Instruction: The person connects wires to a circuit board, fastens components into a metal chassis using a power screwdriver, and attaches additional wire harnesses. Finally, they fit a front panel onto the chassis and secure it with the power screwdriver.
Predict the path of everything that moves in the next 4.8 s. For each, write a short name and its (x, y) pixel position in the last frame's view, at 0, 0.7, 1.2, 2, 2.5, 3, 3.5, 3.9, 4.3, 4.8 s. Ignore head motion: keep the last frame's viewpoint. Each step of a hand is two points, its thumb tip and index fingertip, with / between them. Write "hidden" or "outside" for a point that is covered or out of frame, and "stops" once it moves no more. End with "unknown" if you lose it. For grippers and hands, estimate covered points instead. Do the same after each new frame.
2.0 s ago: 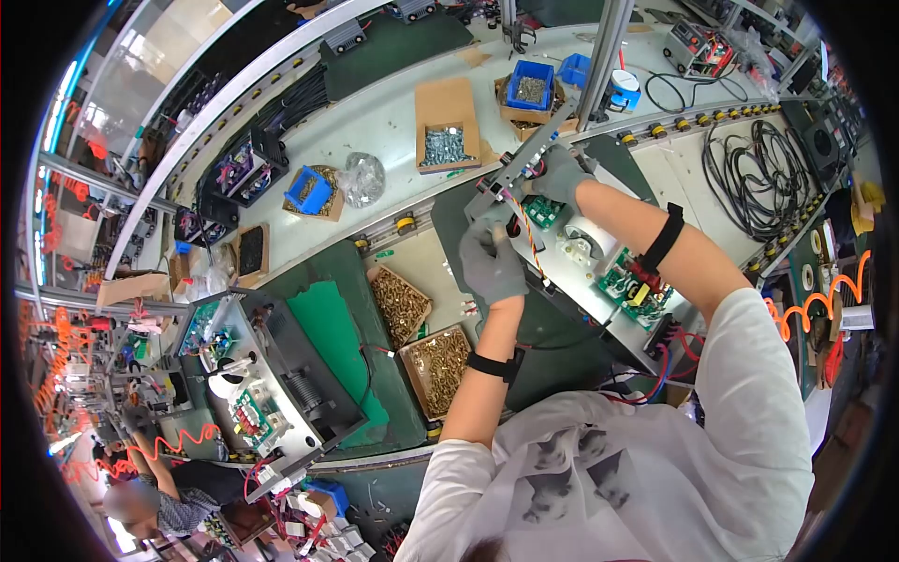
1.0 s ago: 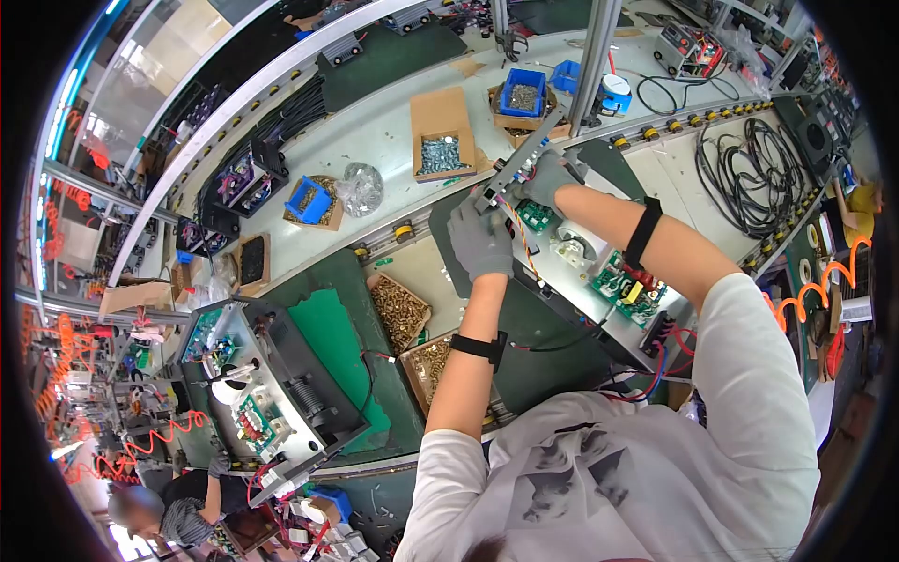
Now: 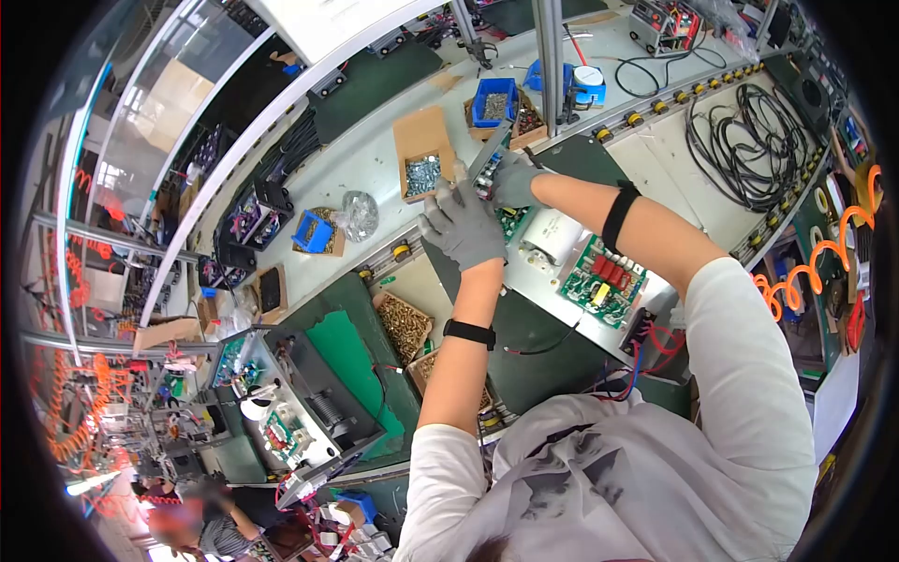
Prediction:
left hand: (485, 202)/(456, 169) (479, 195)/(460, 169) (479, 198)/(460, 169) (496, 275)/(500, 267) (488, 291)/(489, 278) (499, 276)/(483, 253) (518, 268)/(506, 249) (509, 267)/(494, 240) (504, 270)/(493, 245) (499, 276)/(493, 259)
right hand: (495, 204)/(499, 201) (494, 204)/(491, 205) (487, 201)/(487, 204) (494, 249)/(498, 242) (479, 260)/(496, 261) (522, 211)/(530, 203) (533, 240)/(517, 231) (534, 247)/(525, 242) (518, 256)/(522, 248) (508, 269)/(488, 268)

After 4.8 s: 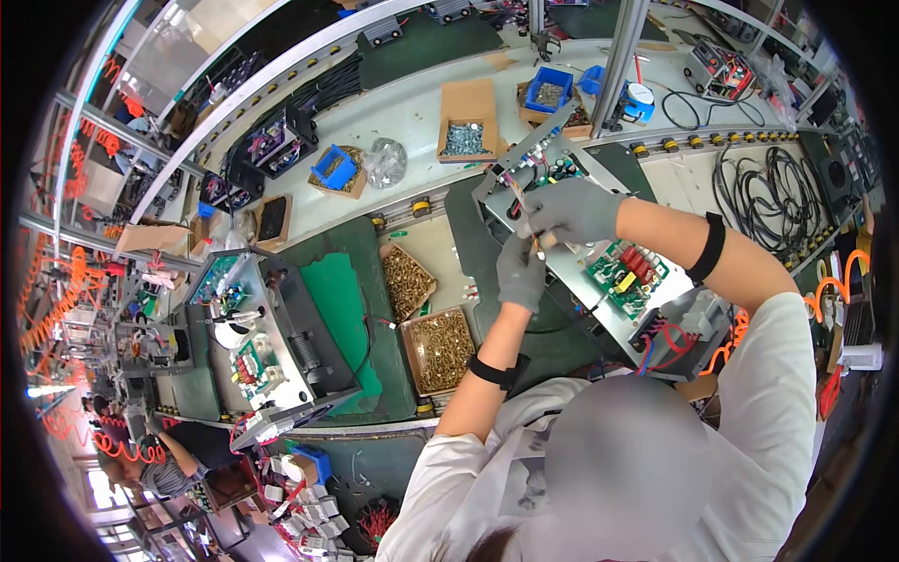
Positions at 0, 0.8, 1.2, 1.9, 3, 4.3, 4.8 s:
orange and white twisted wires: (523, 208) (539, 182) (532, 182) (523, 182) (523, 185) hidden hidden
left hand: (535, 242)/(532, 225) (535, 189)/(527, 188) (506, 188)/(480, 177) (500, 180)/(487, 168) (501, 179)/(490, 169) (524, 182)/(523, 178) (493, 178)/(467, 167)
right hand: (552, 234)/(533, 229) (548, 200)/(544, 192) (536, 184)/(537, 177) (525, 177)/(543, 160) (534, 173)/(544, 168) (545, 195)/(543, 182) (535, 174)/(544, 173)

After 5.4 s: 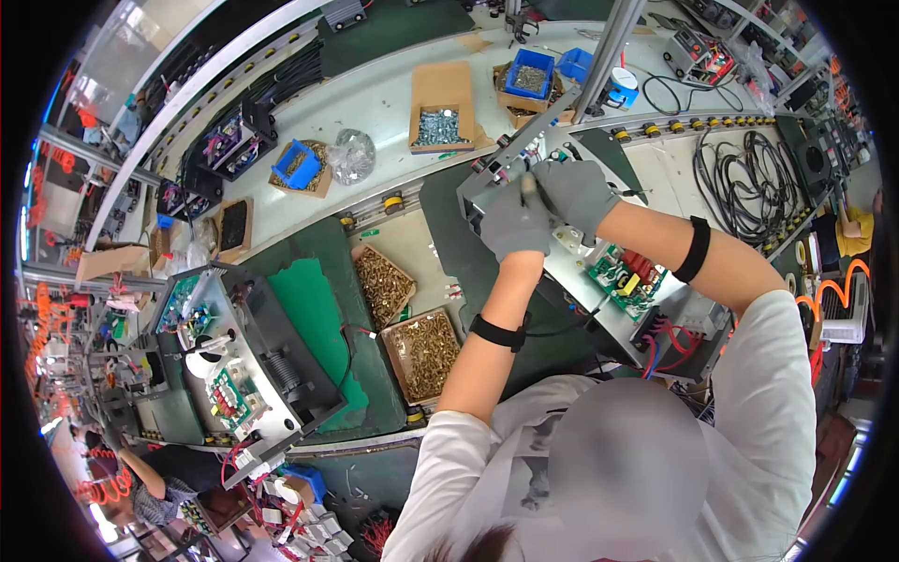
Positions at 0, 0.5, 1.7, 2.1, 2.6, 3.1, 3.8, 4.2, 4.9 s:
gray ribbon cable: hidden hidden hidden hidden hidden hidden (521, 224) (516, 206) (513, 221)
left hand: (532, 179)/(525, 184) (525, 178)/(528, 178) (501, 178)/(477, 162) (497, 184)/(481, 165) (499, 185)/(483, 165) (495, 192)/(475, 175) (526, 255)/(519, 241) (542, 244)/(529, 222) (524, 265)/(518, 257)
right hand: (545, 192)/(548, 179) (537, 190)/(539, 175) (519, 166)/(531, 164) (519, 163)/(532, 164) (526, 155)/(528, 162) (524, 168)/(520, 172) (541, 174)/(549, 163) (543, 233)/(549, 233) (525, 272)/(531, 272)

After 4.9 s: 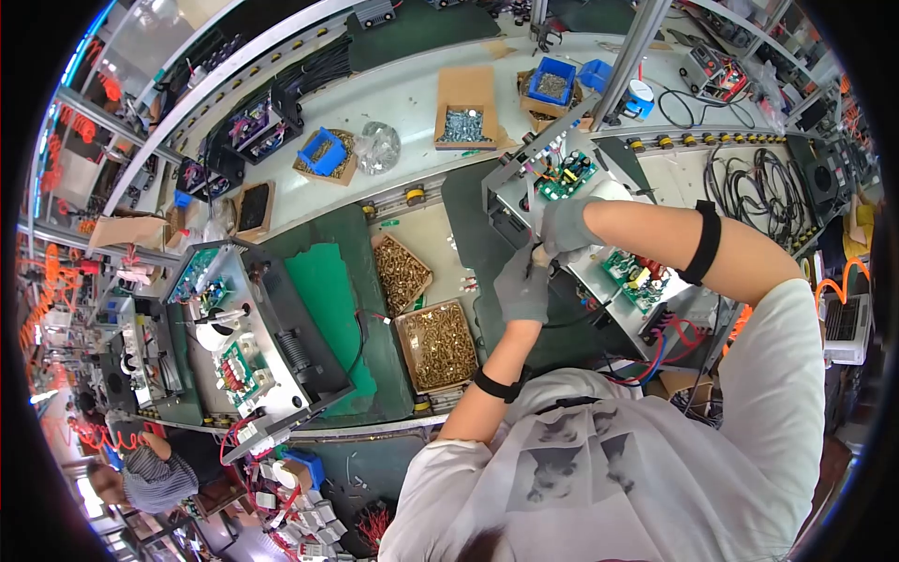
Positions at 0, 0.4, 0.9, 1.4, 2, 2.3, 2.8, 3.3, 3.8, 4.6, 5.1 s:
open metal chassis with circuit boards: (597, 253) (597, 253) (597, 253) (597, 253) (597, 253) (597, 253) (597, 253) (597, 253) (613, 246) (620, 252) (621, 254)
gray ribbon cable: (535, 211) (539, 204) (546, 176) (549, 170) (545, 171) (543, 175) (542, 183) (541, 180) (543, 232) stops
left hand: (544, 254)/(537, 246) (540, 244)/(533, 241) (539, 200)/(537, 182) (527, 192)/(529, 180) (529, 194)/(530, 180) (532, 198)/(532, 185) (534, 202)/(534, 185) (543, 200)/(535, 180) (525, 186)/(515, 193) (561, 267)/(566, 268) (584, 379)/(589, 377)
right hand: (544, 259)/(550, 260) (538, 243)/(539, 238) (566, 183)/(564, 178) (561, 170)/(554, 163) (559, 170)/(551, 163) (567, 173)/(549, 167) (578, 199)/(560, 173) (574, 191)/(557, 168) (754, 223)/(743, 164) (725, 327)/(737, 283) (652, 364)/(643, 342)

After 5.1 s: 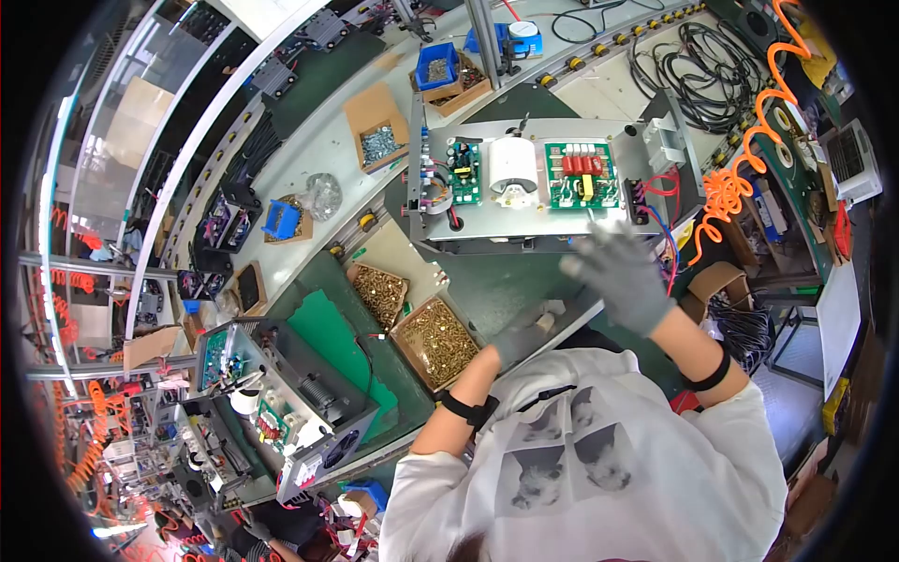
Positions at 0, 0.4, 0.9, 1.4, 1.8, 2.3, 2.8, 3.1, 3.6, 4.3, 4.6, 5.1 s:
short red and black wire: hidden hidden hidden hidden (505, 326) (478, 324) (454, 306) hidden hidden hidden hidden hidden
left hand: (554, 321)/(564, 318) (542, 317)/(536, 293) (495, 373)/(495, 369) (490, 340)/(479, 339) (486, 341)/(478, 353) (462, 337)/(440, 355) (460, 319)/(445, 328) (450, 287)/(435, 282) (431, 317)/(417, 308) (429, 321)/(420, 312) (468, 250)/(460, 223) (443, 234)/(431, 192)
right hand: (604, 278)/(578, 259) (588, 297)/(585, 291) (514, 366)/(506, 355) (510, 344)/(498, 327) (534, 307)/(527, 297) (496, 317)/(482, 300) (464, 307)/(461, 296) (463, 197)/(460, 192) (457, 169)/(456, 168) (453, 175)/(457, 172) (467, 187)/(454, 175) (531, 252)/(516, 214)

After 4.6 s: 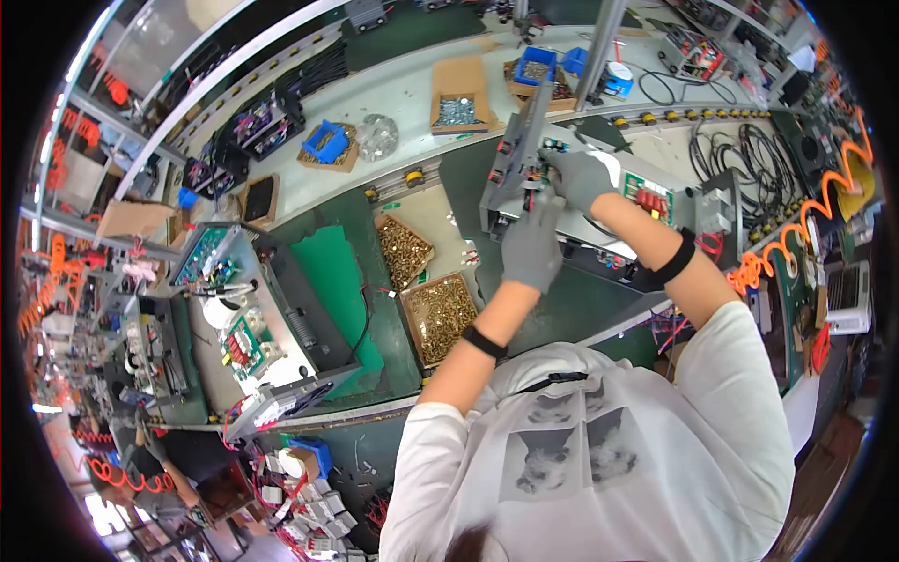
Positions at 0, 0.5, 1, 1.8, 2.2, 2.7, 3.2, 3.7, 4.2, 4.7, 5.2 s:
thin white wire: hidden (562, 200) (546, 213) stops
thick blue wire: (705, 288) (705, 288) (705, 288) (658, 303) (656, 301) (660, 312) (630, 270) (638, 304) (630, 279) (630, 279) (668, 289)
thick red wire: (674, 333) (674, 333) (674, 333) (665, 312) (717, 318) (775, 308) (775, 308) (775, 308) (775, 308) (691, 319) (633, 261)
long red and black twisted wire: hidden hidden hidden hidden (650, 293) (654, 350) (620, 343) (651, 347) (617, 355) hidden hidden
left hand: (550, 232)/(555, 205) (509, 213)/(516, 170) (506, 315)/(502, 281) (609, 346)/(609, 328) (588, 318)/(589, 312) (613, 347)/(616, 346) (594, 279)/(597, 279) (628, 330)/(626, 344) (630, 295)/(634, 306) (580, 274)/(571, 273) (594, 345)/(591, 331)
right hand: (560, 178)/(550, 163) (589, 258)/(587, 220) (638, 341)/(637, 318) (638, 309)/(622, 314) (683, 316)/(656, 318) (678, 306)/(693, 291) (645, 368)/(648, 368) (675, 337)/(672, 329) (633, 364)/(630, 360) (651, 360)/(656, 341) (602, 317)/(601, 305)

